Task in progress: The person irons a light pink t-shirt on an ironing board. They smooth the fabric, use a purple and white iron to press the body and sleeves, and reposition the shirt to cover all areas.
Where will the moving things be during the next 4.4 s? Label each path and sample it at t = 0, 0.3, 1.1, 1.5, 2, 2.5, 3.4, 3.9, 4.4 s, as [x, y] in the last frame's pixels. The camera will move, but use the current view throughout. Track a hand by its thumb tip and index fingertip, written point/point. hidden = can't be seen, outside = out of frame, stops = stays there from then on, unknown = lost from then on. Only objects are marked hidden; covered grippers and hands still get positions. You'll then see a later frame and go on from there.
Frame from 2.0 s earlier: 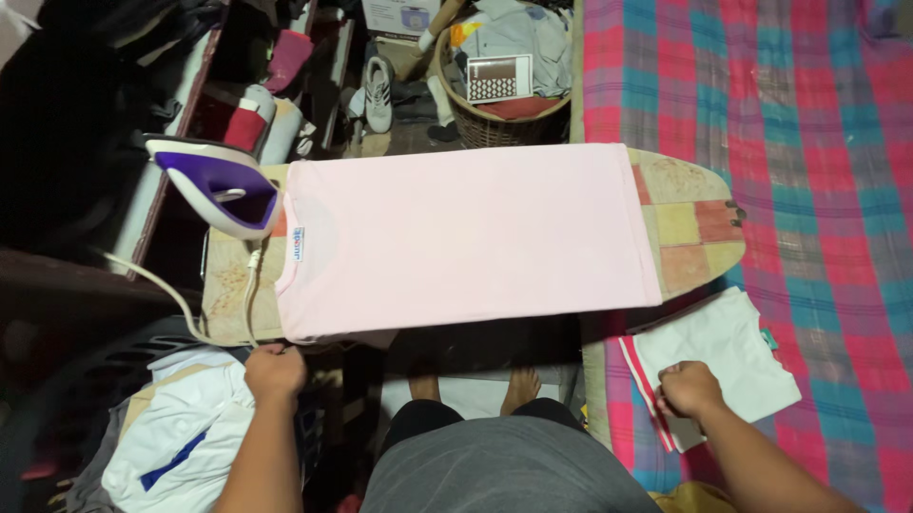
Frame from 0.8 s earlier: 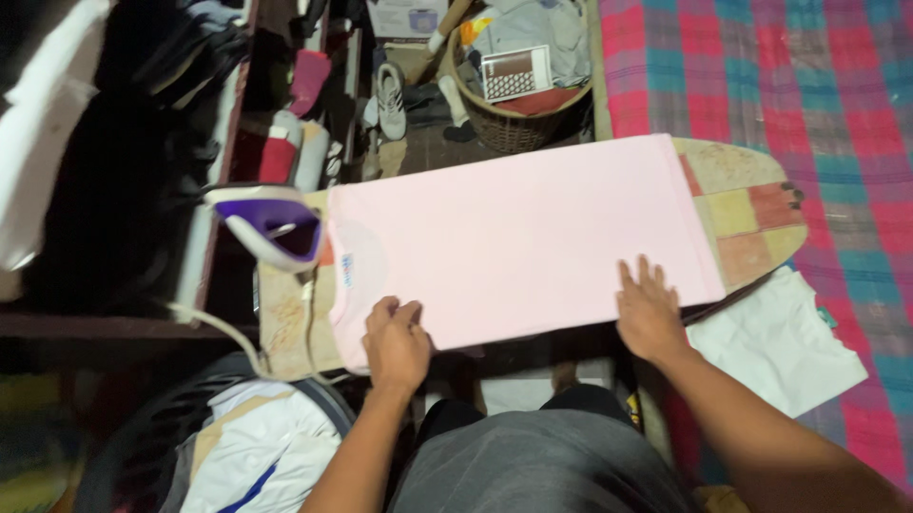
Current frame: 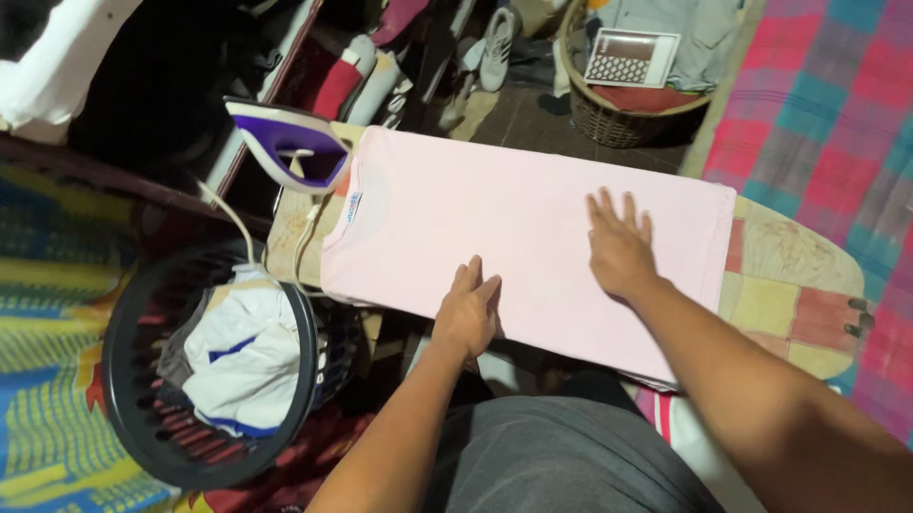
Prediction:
left hand: [485, 309]/[496, 277] [470, 315]/[471, 277] [450, 277]/[451, 249] [413, 189]/[393, 161] [413, 166]/[413, 149] [408, 179]/[398, 170] [355, 306]/[333, 293] [345, 299]/[350, 297] [359, 299]/[366, 307]
right hand: [594, 236]/[592, 197] [691, 237]/[698, 197] [709, 228]/[724, 199] [603, 312]/[616, 269] [578, 310]/[593, 267] [584, 316]/[600, 274] [667, 381]/[678, 341] [557, 394]/[562, 392] [482, 346]/[491, 346]

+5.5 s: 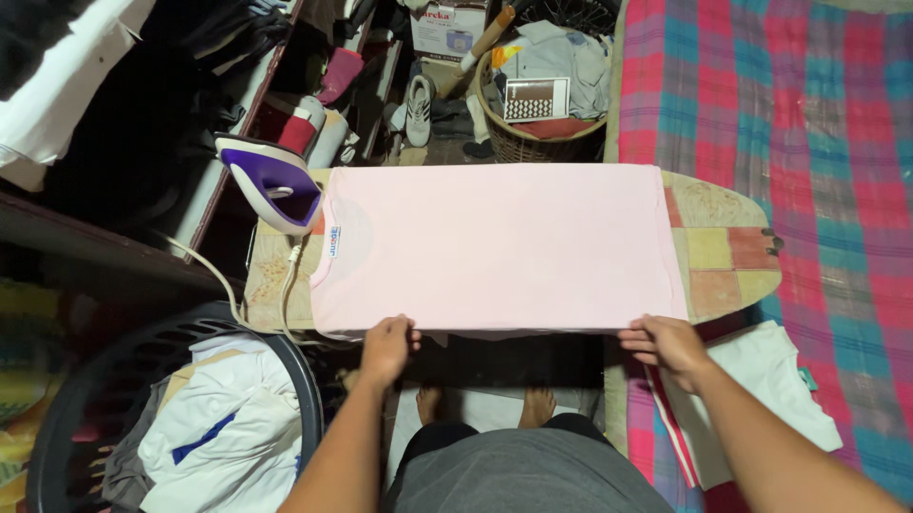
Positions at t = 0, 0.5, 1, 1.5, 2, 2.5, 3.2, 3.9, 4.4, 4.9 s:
purple and white iron: [271, 184] [271, 184] [271, 184] [321, 177] [258, 164] [425, 230] [594, 255] [520, 289] [479, 286] [439, 290]
left hand: [404, 317]/[416, 327] [332, 326]/[343, 333] [323, 226]/[295, 209] [355, 213]/[344, 206] [323, 198]/[310, 194] [466, 235]/[455, 246] [571, 243]/[579, 272] [354, 321]/[344, 312] [338, 328]/[324, 320] [330, 331]/[320, 330]
right hand: [646, 317]/[631, 327] [616, 351]/[610, 358] [482, 371]/[485, 369] [595, 441]/[592, 450] [591, 393]/[590, 388] [523, 285]/[517, 273] [581, 274]/[575, 239] [516, 292]/[507, 270] [490, 281]/[477, 272] [448, 287]/[437, 279]

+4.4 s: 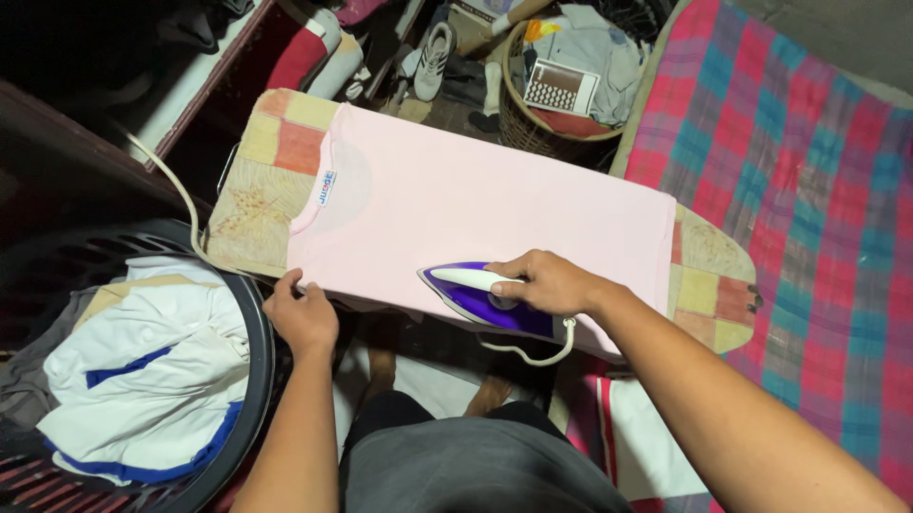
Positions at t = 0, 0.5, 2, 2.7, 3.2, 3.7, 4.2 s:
purple and white iron: [494, 296] [443, 286] [483, 270] [325, 227] [458, 259] [495, 275] [318, 240]
right hand: [496, 289]/[482, 274] [452, 282]/[440, 269] [472, 281]/[466, 268] [357, 243]/[357, 231] [451, 275]/[447, 264] [481, 284]/[475, 272] [348, 254]/[353, 241]

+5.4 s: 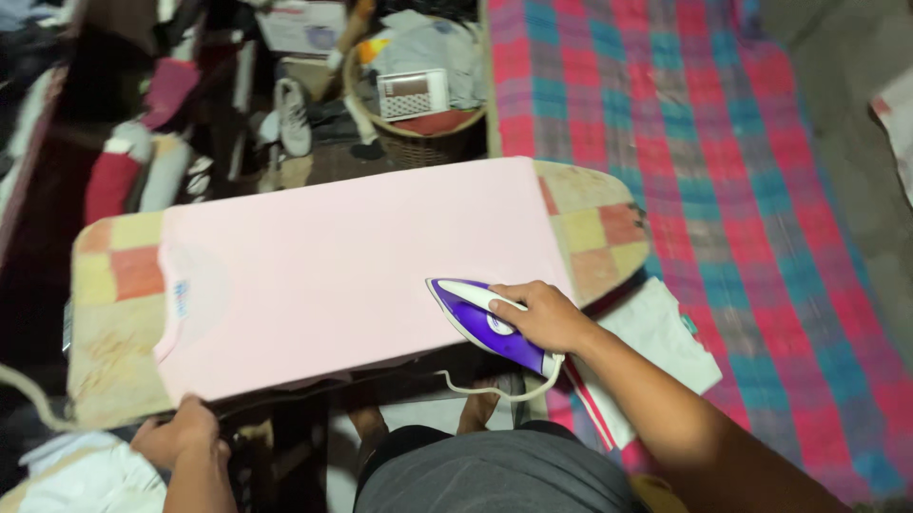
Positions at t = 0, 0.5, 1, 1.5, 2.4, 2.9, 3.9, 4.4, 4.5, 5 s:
purple and white iron: [492, 321] [565, 311] [543, 303] [351, 308] [311, 276] [309, 274] [240, 256] [217, 248] stops
left hand: [195, 400]/[161, 424] [421, 309]/[418, 287] [397, 317]/[382, 290] [272, 340]/[252, 317] [263, 345]/[244, 319] [231, 306]/[228, 285] [219, 271]/[206, 241] [217, 268]/[207, 234] [214, 269]/[207, 233] [209, 272]/[208, 233]
right hand: [492, 304]/[492, 290] [568, 292]/[561, 279] [548, 289]/[542, 276] [347, 301]/[351, 277] [325, 272]/[324, 248] [316, 272]/[312, 252] [248, 241]/[246, 226] [209, 239]/[234, 216] [208, 247]/[234, 224] [205, 244]/[233, 227]

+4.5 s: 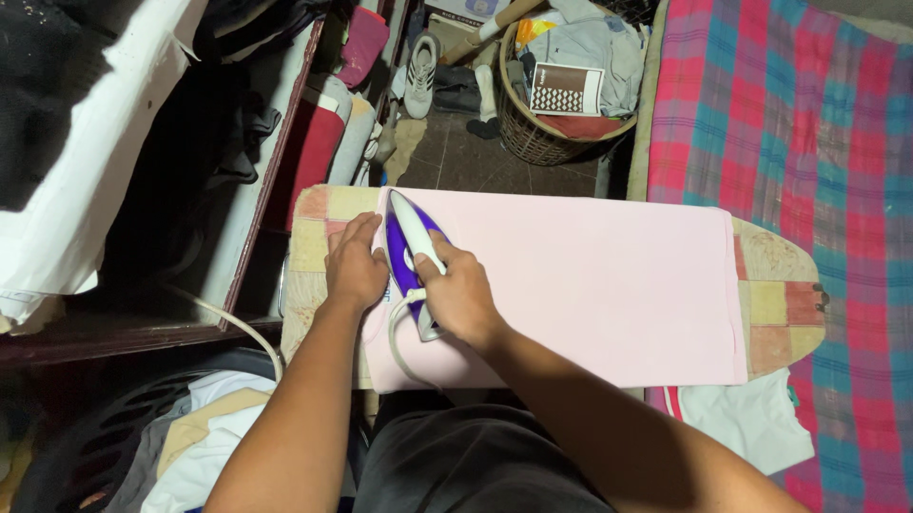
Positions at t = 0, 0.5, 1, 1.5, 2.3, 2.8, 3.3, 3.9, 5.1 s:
purple and white iron: [418, 259] [416, 258] [431, 242] [479, 252] [537, 263] [571, 257] [646, 273] [700, 299] [588, 387]
left hand: [378, 255]/[379, 217] [374, 257]/[382, 218] [374, 257]/[380, 218] [390, 250]/[385, 226] [443, 253]/[434, 223] [507, 270]/[493, 243] [495, 281]/[476, 253] [535, 315]/[528, 291] [501, 375]/[481, 344]
right hand: [419, 256]/[433, 231] [417, 253]/[430, 233] [438, 231]/[448, 207] [487, 240]/[486, 216] [554, 261]/[546, 236] [586, 258]/[585, 232] [663, 273]/[658, 248] [719, 304]/[709, 287] [601, 389]/[585, 357]

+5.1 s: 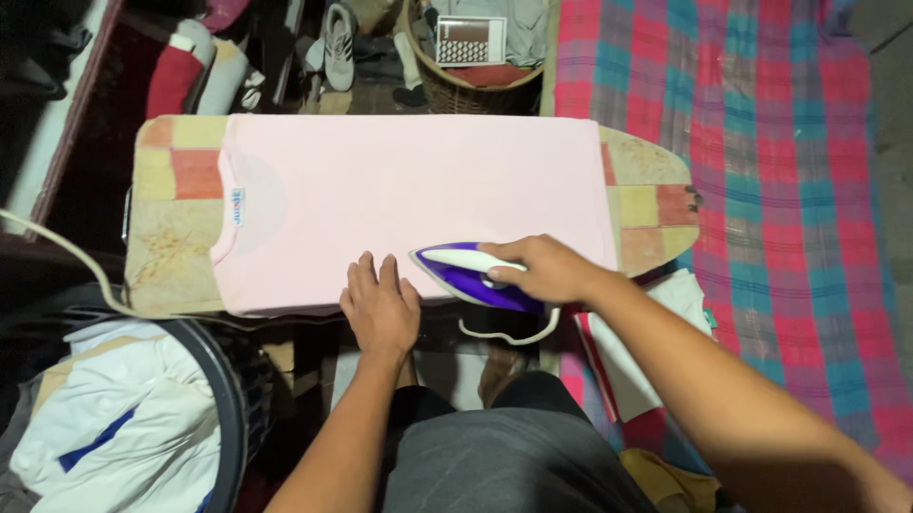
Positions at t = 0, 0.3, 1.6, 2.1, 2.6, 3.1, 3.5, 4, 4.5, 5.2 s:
purple and white iron: [485, 276] [508, 280] [434, 273] [283, 279] [261, 280] [337, 276] [248, 284] [325, 277] [323, 267] [335, 266]
left hand: [409, 284]/[388, 257] [415, 290]/[371, 255] [287, 309]/[265, 290] [244, 319]/[230, 294] [230, 318]/[232, 296] [232, 309]/[229, 295] [240, 301]/[232, 297] [255, 299]/[248, 295] [260, 288]/[249, 293] [259, 295]/[253, 300]
right hand: [494, 274]/[481, 249] [509, 277]/[499, 252] [437, 271]/[423, 251] [278, 271]/[269, 250] [253, 270]/[245, 248] [336, 273]/[328, 249] [238, 275]/[233, 253] [324, 271]/[317, 247] [325, 259]/[318, 239] [333, 257]/[330, 236]

